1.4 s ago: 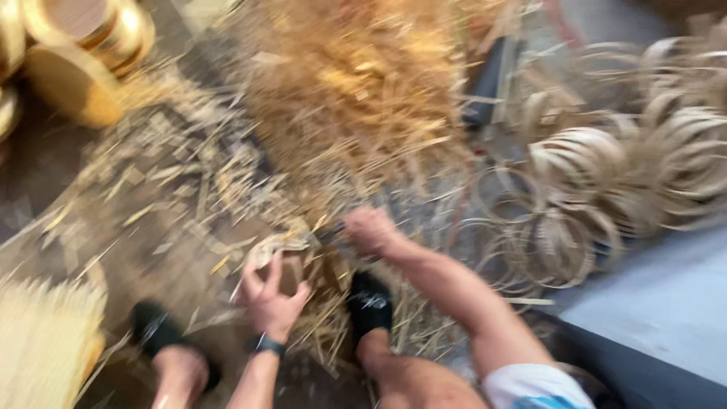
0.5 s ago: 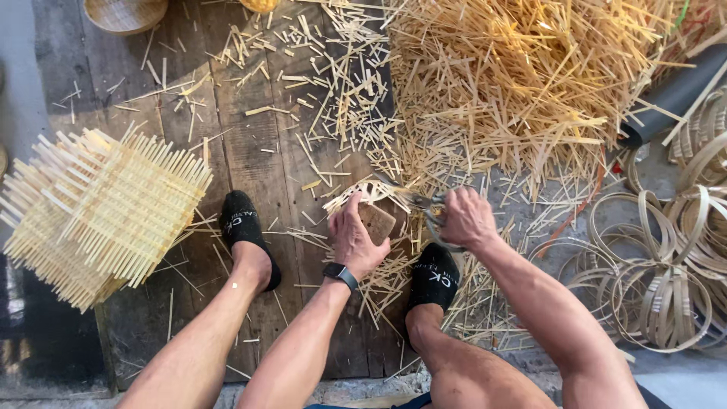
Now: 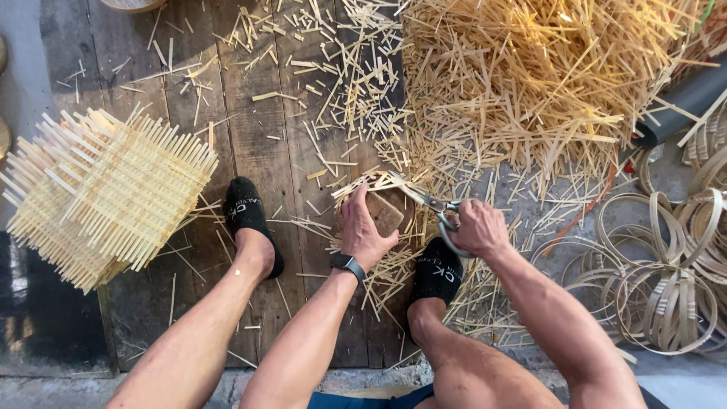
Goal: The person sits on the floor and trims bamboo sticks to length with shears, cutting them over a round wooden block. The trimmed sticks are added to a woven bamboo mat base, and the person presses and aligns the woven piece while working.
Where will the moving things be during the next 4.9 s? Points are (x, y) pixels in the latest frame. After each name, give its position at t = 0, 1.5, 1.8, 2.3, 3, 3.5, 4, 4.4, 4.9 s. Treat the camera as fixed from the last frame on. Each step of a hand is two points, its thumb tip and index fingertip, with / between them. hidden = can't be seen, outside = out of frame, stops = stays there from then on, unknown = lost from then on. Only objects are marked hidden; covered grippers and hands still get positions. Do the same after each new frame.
large metal shears: (436, 206) (435, 191) (435, 192) (429, 190) (427, 189) (426, 189) (433, 195) (473, 164) (475, 168)
round woven bamboo tray: (377, 208) (374, 208) (375, 211) (370, 210) (372, 211) (372, 211) (371, 215) (371, 215) (386, 224)
left hand: (396, 231)/(363, 183) (377, 235)/(364, 190) (365, 238)/(373, 194) (387, 233)/(358, 188) (381, 242)/(374, 186) (377, 241)/(377, 191) (367, 246)/(386, 198) (356, 182)/(352, 181) (392, 190)/(383, 183)
right hand: (447, 220)/(469, 212) (453, 199)/(464, 185) (454, 198)/(465, 187) (448, 200)/(461, 186) (453, 198)/(460, 187) (446, 199)/(459, 188) (461, 203)/(468, 200) (471, 204)/(484, 187) (414, 209)/(419, 210)

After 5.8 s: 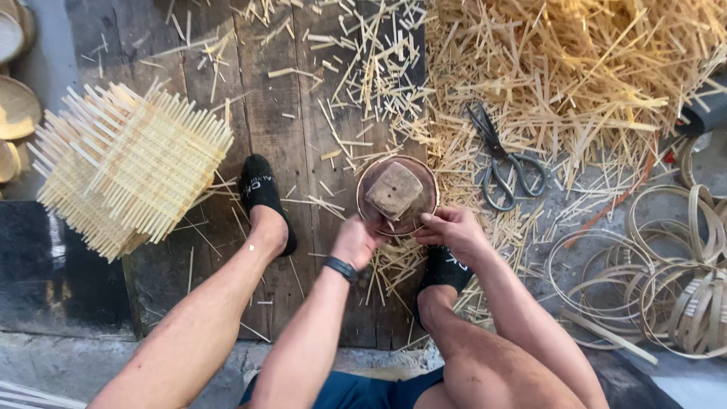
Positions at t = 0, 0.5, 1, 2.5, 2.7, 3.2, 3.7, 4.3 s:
round wooden block with square handle: (396, 193) (402, 190) (412, 201) (418, 235) (416, 231) (412, 223) (380, 180) (380, 181)
round woven bamboo tray: (399, 197) (391, 188) (395, 176) (362, 160) (368, 107) (145, 164) outside outside
square woven bamboo mat: (160, 164) (160, 164) (160, 164) (160, 164) (160, 164) (160, 164) (160, 164) (234, 81)
left hand: (373, 208)/(376, 200) (379, 205)/(377, 198) (396, 166)/(394, 155) (331, 136)/(339, 144) (339, 90)/(337, 92) (390, 169)/(395, 189) (300, 156)/(279, 135) (269, 158)/(266, 140)
right hand: (428, 211)/(423, 214) (430, 204)/(424, 204) (391, 225)/(433, 182) (447, 242)/(433, 215) (442, 240)/(429, 209) (445, 229)/(428, 193) (420, 191)/(414, 196) (460, 177)/(437, 184)

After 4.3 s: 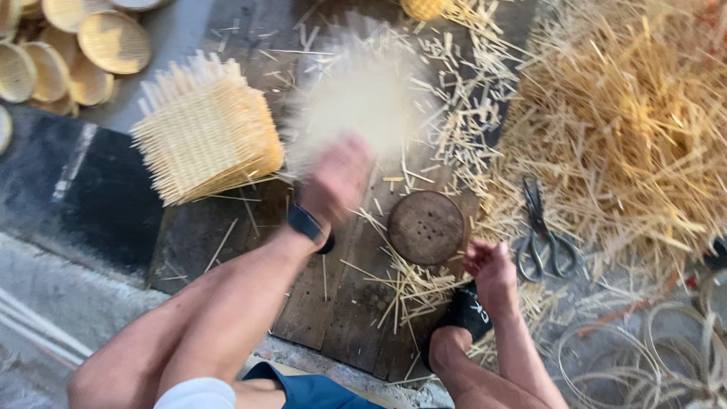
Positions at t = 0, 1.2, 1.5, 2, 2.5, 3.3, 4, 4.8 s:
square woven bamboo mat: (358, 108) (430, 235) (426, 236) (416, 241) (415, 239) (432, 251) stops
thin bamboo hoop: hidden hidden hidden (618, 397) (612, 395) (621, 403) (520, 403) (437, 278)
left hand: (354, 177)/(360, 161) (405, 265)/(434, 239) (403, 272)/(431, 243) (390, 282)/(419, 254) (392, 281)/(422, 251) (543, 270)/(549, 275) (454, 197)/(454, 255) (422, 181)/(407, 201)
right hand: (501, 248)/(477, 247) (460, 245)/(464, 237) (457, 248)/(461, 240) (444, 256)/(452, 245) (637, 392)/(648, 387) (609, 304)/(621, 290) (468, 266)/(473, 258) (504, 213)/(482, 232)

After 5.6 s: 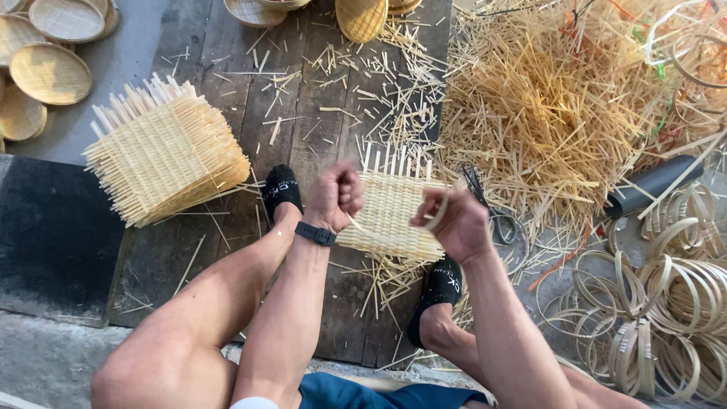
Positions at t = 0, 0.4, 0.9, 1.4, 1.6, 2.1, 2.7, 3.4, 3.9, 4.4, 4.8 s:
square woven bamboo mat: (394, 212) (394, 212) (394, 212) (394, 212) (394, 212) (391, 210) (390, 202) (401, 185) (400, 188) (401, 203) (439, 219)
thin bamboo hoop: (395, 210) (403, 220) (393, 214) (390, 217) (391, 219) (393, 219) (391, 217) (399, 213) (397, 214) (394, 219) (414, 218)
thin bamboo hoop: (499, 241) (499, 241) (499, 241) (499, 241) (499, 241) (499, 241) (499, 241) (499, 241) (499, 241) (499, 241) (534, 262)
left hand: (352, 157)/(344, 179) (363, 169)/(360, 187) (358, 201)/(355, 197) (358, 211)/(352, 205) (358, 215)/(352, 210) (360, 219)/(355, 214) (372, 200)/(368, 198) (396, 193)/(397, 192) (393, 192)/(396, 192) (395, 190)/(389, 194) (400, 229)/(402, 219)
right hand: (456, 186)/(438, 205) (448, 178)/(447, 209) (427, 214)/(432, 208) (424, 216)/(427, 211) (424, 215)/(428, 211) (425, 216)/(432, 213) (396, 236)/(409, 204) (373, 261)/(377, 222) (399, 207)/(398, 198) (415, 185)/(417, 195) (514, 270)/(517, 265)

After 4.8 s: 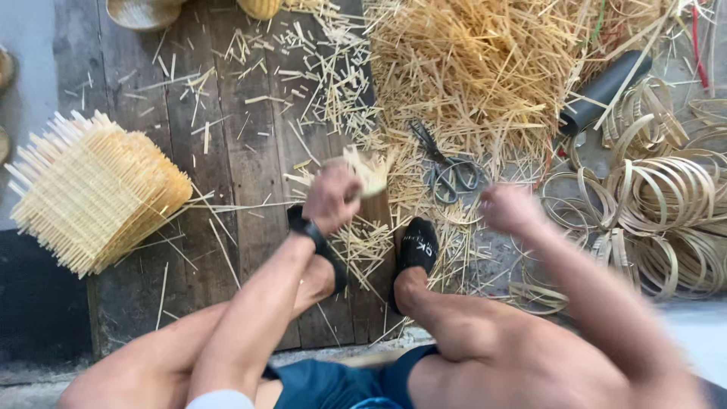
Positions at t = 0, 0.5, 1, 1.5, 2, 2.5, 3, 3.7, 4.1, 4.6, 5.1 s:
large metal shears: (441, 160) (441, 160) (444, 170) (448, 189) (413, 195) (408, 194) (420, 189) (416, 185) (411, 183) (399, 183) (404, 183)
round wooden block with square handle: hidden (352, 216) (359, 197) (355, 196) (357, 194) (362, 195) (360, 196) (356, 195) (361, 198) (363, 204) (357, 198)
square woven bamboo mat: (358, 180) (366, 207) (366, 185) (355, 187) (355, 186) (360, 187) (359, 188) (355, 189) (359, 192) (360, 197) (355, 190)
thin bamboo hoop: (356, 184) (355, 216) (360, 196) (355, 196) (357, 193) (362, 195) (360, 196) (356, 195) (360, 198) (362, 203) (356, 197)
thin bamboo hoop: (500, 195) (582, 213) hidden hidden hidden hidden hidden hidden hidden hidden hidden
left hand: (356, 198)/(354, 188) (348, 237)/(335, 207) (370, 213)/(364, 182) (361, 218)/(358, 178) (351, 215)/(367, 183) (384, 212)/(373, 181) (372, 219)/(376, 190) (378, 210)/(349, 178) (373, 220)/(350, 180) (357, 228)/(364, 186) (374, 214)/(360, 181)
right hand: (481, 208)/(484, 202) (524, 242)/(524, 240) (446, 208)/(462, 188) (440, 218)/(446, 214) (404, 216)/(414, 223) (424, 214)/(441, 200) (431, 193)/(441, 186) (422, 201)/(441, 184) (421, 196)/(433, 181) stops

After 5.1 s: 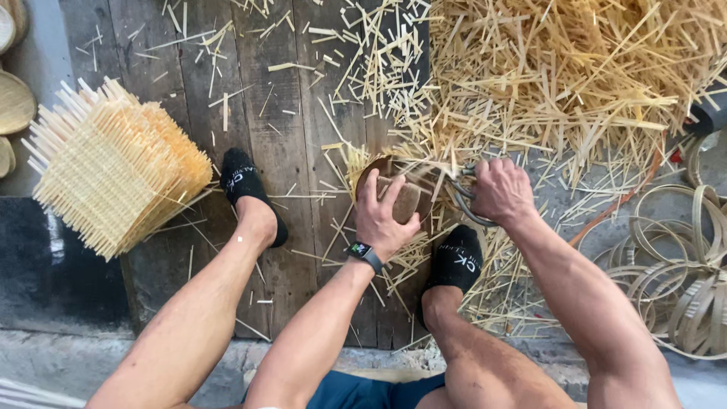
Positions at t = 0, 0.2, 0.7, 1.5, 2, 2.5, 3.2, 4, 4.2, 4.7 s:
large metal shears: (454, 177) (458, 178) (463, 184) (452, 179) (457, 185) (466, 177) (516, 167) stops
round wooden block with square handle: (395, 195) (395, 195) (392, 196) (388, 193) (389, 193) (387, 196) (399, 216) (402, 213) (404, 213) (401, 197)
square woven bamboo mat: (393, 193) (392, 192) (391, 193) (388, 192) (387, 193) (386, 196) (398, 212) (403, 210) (403, 212) (402, 202)
thin bamboo hoop: (394, 194) (393, 194) (391, 195) (388, 192) (387, 193) (386, 196) (398, 210) (403, 210) (403, 212) (402, 202)
left hand: (414, 216)/(401, 177) (408, 222)/(404, 181) (407, 223)/(405, 182) (401, 212)/(370, 165) (384, 220)/(387, 168) (382, 216)/(389, 169) (387, 179)/(381, 175) (370, 191)/(366, 188) (374, 209)/(367, 200) (379, 219)/(384, 213)
right hand: (473, 192)/(490, 175) (475, 192)/(496, 172) (472, 203)/(498, 182) (477, 187)/(489, 178) (482, 192)/(492, 178) (488, 186)/(498, 183) (426, 190)/(431, 183) (435, 209)/(439, 209) (436, 211)/(436, 212) (431, 217)/(426, 220)

